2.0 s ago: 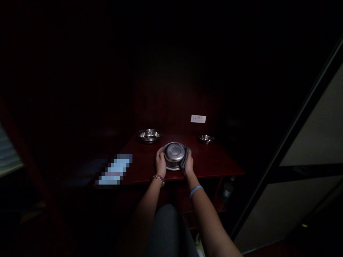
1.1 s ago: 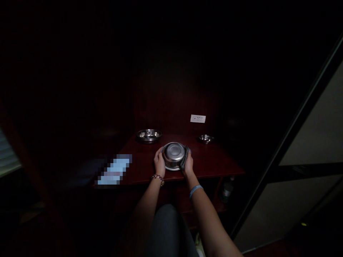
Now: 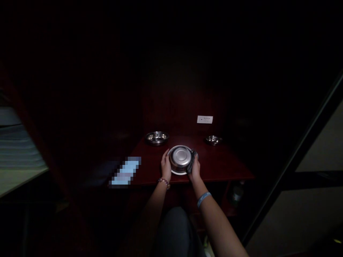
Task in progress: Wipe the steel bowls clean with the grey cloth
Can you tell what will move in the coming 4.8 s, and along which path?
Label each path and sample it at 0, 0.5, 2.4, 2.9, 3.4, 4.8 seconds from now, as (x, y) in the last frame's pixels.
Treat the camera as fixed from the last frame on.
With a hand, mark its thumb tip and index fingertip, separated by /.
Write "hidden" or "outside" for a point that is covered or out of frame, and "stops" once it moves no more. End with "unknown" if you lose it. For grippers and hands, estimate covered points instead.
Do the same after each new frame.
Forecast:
steel bowl: (181, 159) (183, 155) (179, 151) (183, 159) stops

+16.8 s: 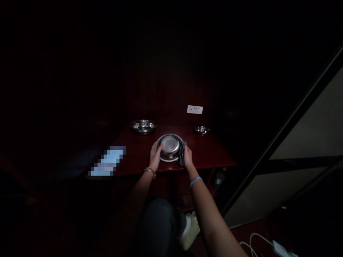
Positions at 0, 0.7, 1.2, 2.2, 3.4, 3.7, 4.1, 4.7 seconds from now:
steel bowl: (170, 147) (171, 148) (171, 149) (171, 149) (176, 143) (174, 142) (173, 144) (173, 148)
right hand: (184, 144)/(180, 147) (185, 144)/(181, 145) (185, 144)/(181, 145) (186, 143)/(181, 145) (189, 144)/(184, 141) (187, 144)/(182, 142) stops

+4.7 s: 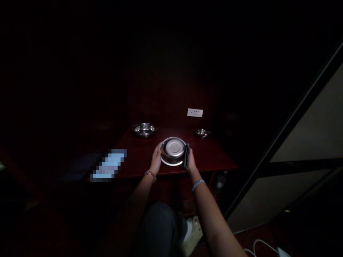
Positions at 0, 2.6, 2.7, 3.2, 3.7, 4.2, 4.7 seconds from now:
left hand: (162, 147)/(163, 142) (167, 149)/(164, 144) (168, 149)/(164, 144) (166, 147)/(165, 145) (171, 151)/(163, 142) stops

